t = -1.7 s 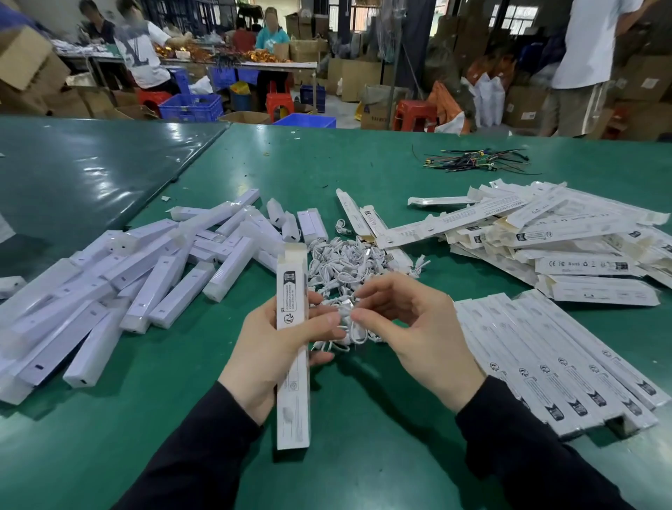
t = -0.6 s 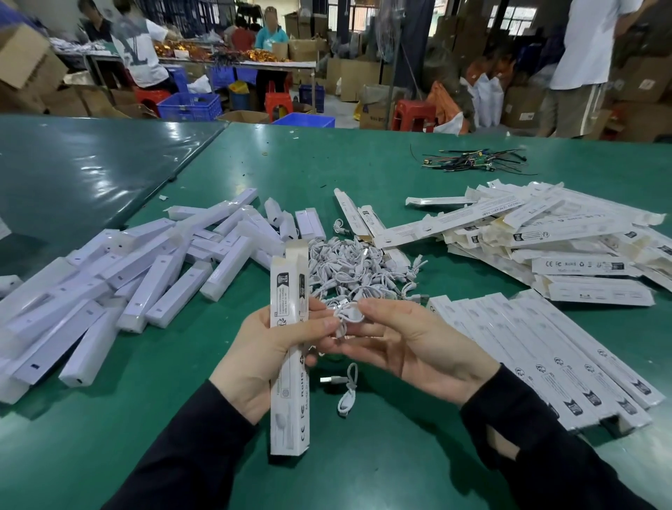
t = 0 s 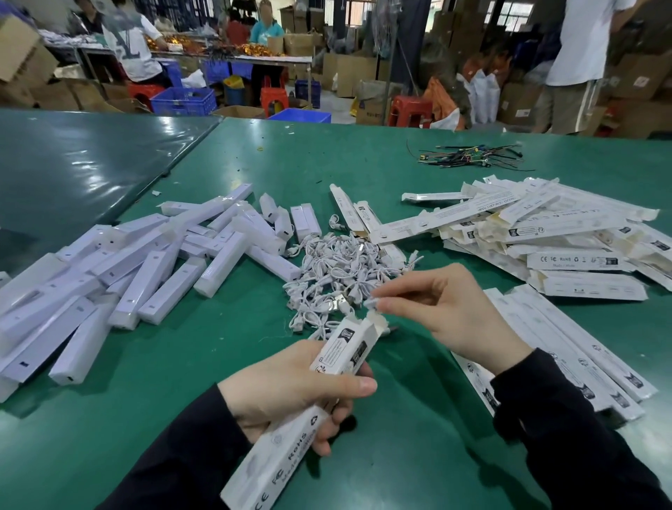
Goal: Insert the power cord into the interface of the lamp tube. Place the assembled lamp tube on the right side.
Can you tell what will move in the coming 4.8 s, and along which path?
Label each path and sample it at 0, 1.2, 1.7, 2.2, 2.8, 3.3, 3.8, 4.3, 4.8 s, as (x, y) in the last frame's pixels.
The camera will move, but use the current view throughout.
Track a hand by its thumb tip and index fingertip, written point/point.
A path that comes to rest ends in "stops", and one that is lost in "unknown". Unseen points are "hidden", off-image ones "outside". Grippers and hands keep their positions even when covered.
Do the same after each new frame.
long white printed lamp box: (304, 412) (308, 403) (329, 386) (333, 391) (336, 397) (326, 398) (310, 351) (491, 286) hidden
left hand: (377, 388)/(372, 378) (382, 380)/(378, 364) (360, 320)/(365, 284) (369, 329)/(359, 307) (369, 335)/(347, 307) (368, 324)/(350, 304) (288, 283)/(280, 269) (317, 292)/(328, 283) unknown
right hand: (376, 308)/(371, 298) (368, 296)/(361, 308) (368, 294)/(380, 265) (373, 280)/(373, 284) (360, 288)/(344, 292) (356, 287)/(340, 300) (328, 343)/(315, 314) (498, 321)/(500, 289) unknown

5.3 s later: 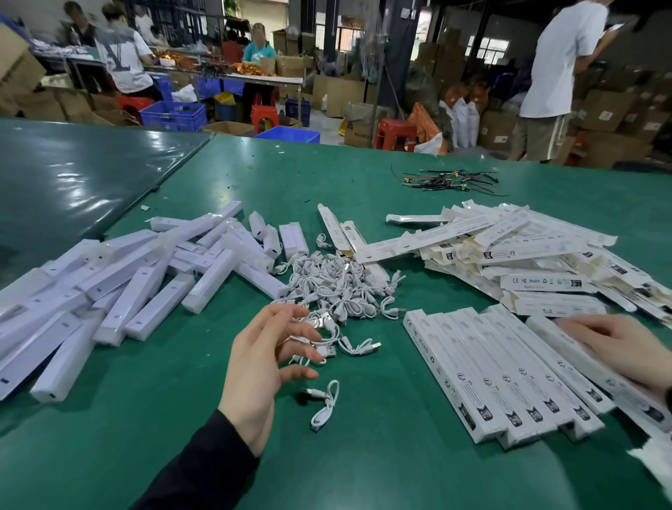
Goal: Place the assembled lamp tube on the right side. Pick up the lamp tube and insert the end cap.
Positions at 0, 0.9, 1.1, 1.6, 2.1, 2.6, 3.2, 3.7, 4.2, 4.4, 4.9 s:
long white printed lamp box: (426, 238) (426, 238) (426, 238) (425, 237) (420, 240) (339, 353) (339, 384) (339, 393) (338, 401) (337, 407) (341, 419)

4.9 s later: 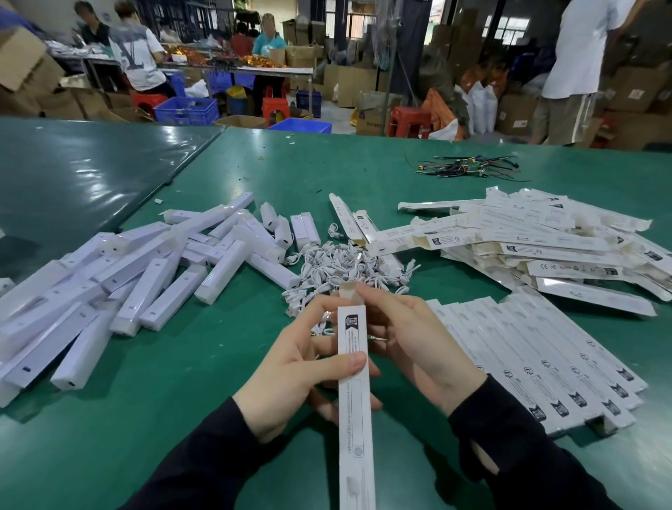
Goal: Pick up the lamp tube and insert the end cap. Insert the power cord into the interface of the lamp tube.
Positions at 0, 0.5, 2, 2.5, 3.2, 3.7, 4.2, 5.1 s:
long white printed lamp box: (355, 408) (358, 405) (244, 316) (272, 320) (301, 341) (315, 374) (315, 397) (299, 392)
white lamp tube: (272, 270) (272, 270) (268, 267) (330, 299) (401, 268) (402, 254) (406, 284) (374, 292)
left hand: (366, 356)/(360, 316) (370, 359)/(341, 319) (237, 279)/(256, 281) (302, 298)/(300, 287) (337, 321)/(335, 306) (350, 333)/(355, 291) (347, 374)/(375, 322) (340, 354)/(357, 307)
right hand: (352, 282)/(335, 304) (353, 298)/(333, 300) (275, 279)/(284, 301) (344, 306)/(343, 297) (390, 273)/(378, 269) (414, 264)/(403, 254) (415, 259)/(406, 274) (372, 283)/(372, 284)

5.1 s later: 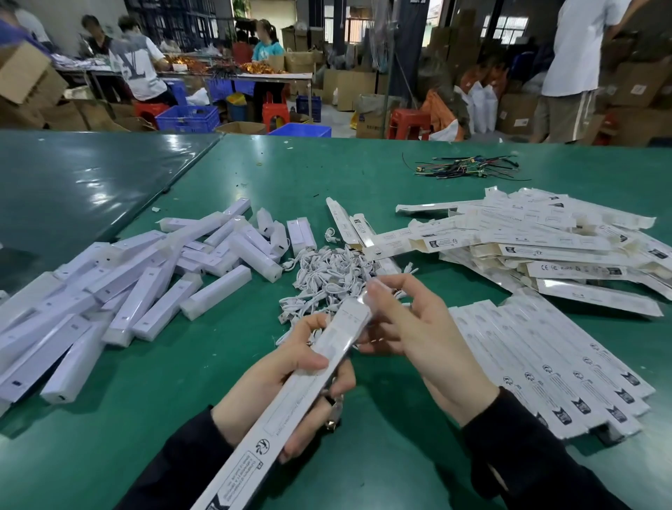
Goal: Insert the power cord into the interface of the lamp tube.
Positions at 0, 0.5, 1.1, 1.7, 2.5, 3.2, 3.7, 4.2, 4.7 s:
coiled white USB cable: (334, 412) (336, 399) (337, 384) (334, 342) (330, 338) (361, 314) (352, 421) (359, 355) (329, 336)
long white printed lamp box: (289, 405) (304, 410) (275, 386) (283, 395) (280, 388) (283, 397) (276, 382) (263, 335) (270, 365)
left hand: (329, 365)/(348, 315) (350, 373)/(347, 335) (299, 303)/(300, 304) (344, 357)/(326, 326) (332, 342)/(306, 317) (319, 315)/(331, 314) (281, 296)/(313, 310) (281, 330)/(292, 296) (318, 342)/(307, 311)
right hand: (364, 290)/(365, 290) (348, 289)/(334, 350) (344, 381)/(330, 368) (334, 337)/(319, 326) (333, 315)/(318, 309) (367, 320)/(364, 295) (340, 357)/(340, 337) (343, 365)/(343, 364) (330, 327)/(329, 320)

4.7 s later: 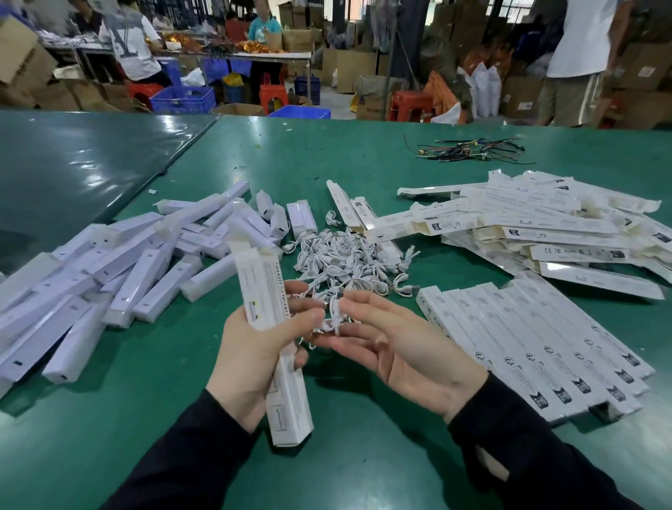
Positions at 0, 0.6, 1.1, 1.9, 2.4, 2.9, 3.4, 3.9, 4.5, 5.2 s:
coiled white USB cable: (333, 315) (343, 319) (354, 313) (365, 291) (363, 328) hidden hidden hidden hidden hidden
long white printed lamp box: (273, 345) (282, 356) (284, 371) (310, 411) (311, 422) (297, 414) (292, 405) (304, 400) (307, 398) (311, 404)
left hand: (321, 322)/(310, 292) (342, 345)/(324, 300) (331, 309)/(321, 288) (349, 348)/(357, 308) (360, 365)/(351, 328) (353, 360)/(345, 314) (345, 345)/(342, 303) (341, 334)/(340, 296) (332, 322)/(342, 311) (342, 330)/(336, 311)
right hand: (333, 307)/(332, 300) (340, 297)/(343, 307) (349, 304)/(340, 292) (379, 275)/(365, 267) (353, 314)/(349, 305) (355, 306)/(344, 316) (359, 304)/(339, 302) (352, 288)/(340, 305) (344, 301)/(342, 299) (349, 303)/(338, 301)

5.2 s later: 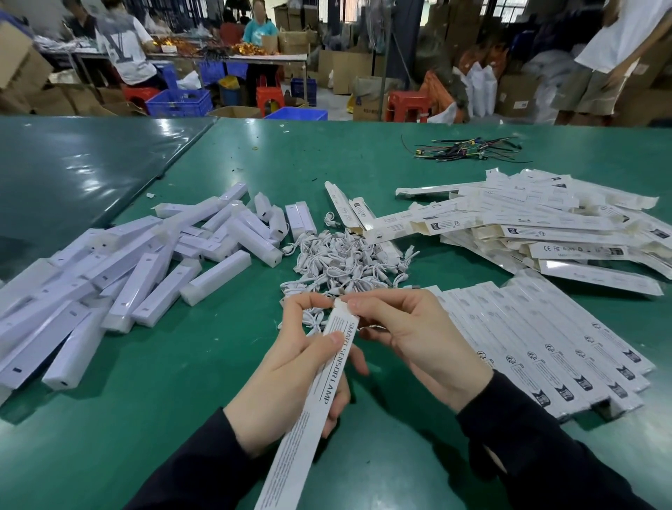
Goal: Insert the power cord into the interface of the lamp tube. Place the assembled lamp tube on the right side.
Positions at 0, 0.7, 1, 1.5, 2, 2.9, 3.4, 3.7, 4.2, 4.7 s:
long white printed lamp box: (311, 408) (307, 409) (303, 408) (289, 394) (248, 373) (377, 343) (633, 343) (596, 329) hidden hidden
left hand: (342, 333)/(335, 313) (341, 335)/(338, 308) (341, 338)/(340, 308) (319, 295)/(328, 279) (229, 277)/(264, 280) (280, 290)/(302, 290) (258, 296)/(273, 297) (250, 296)/(264, 297) (230, 295)/(241, 291) (242, 293)/(253, 290)
right hand: (349, 305)/(337, 303) (351, 309)/(341, 308) (348, 313)/(341, 312) (332, 309)/(321, 287) (238, 471)/(233, 342) (400, 376)/(378, 320) (635, 373)/(605, 333) (597, 293)/(570, 261) (469, 240)/(460, 195) (448, 166)/(448, 171)

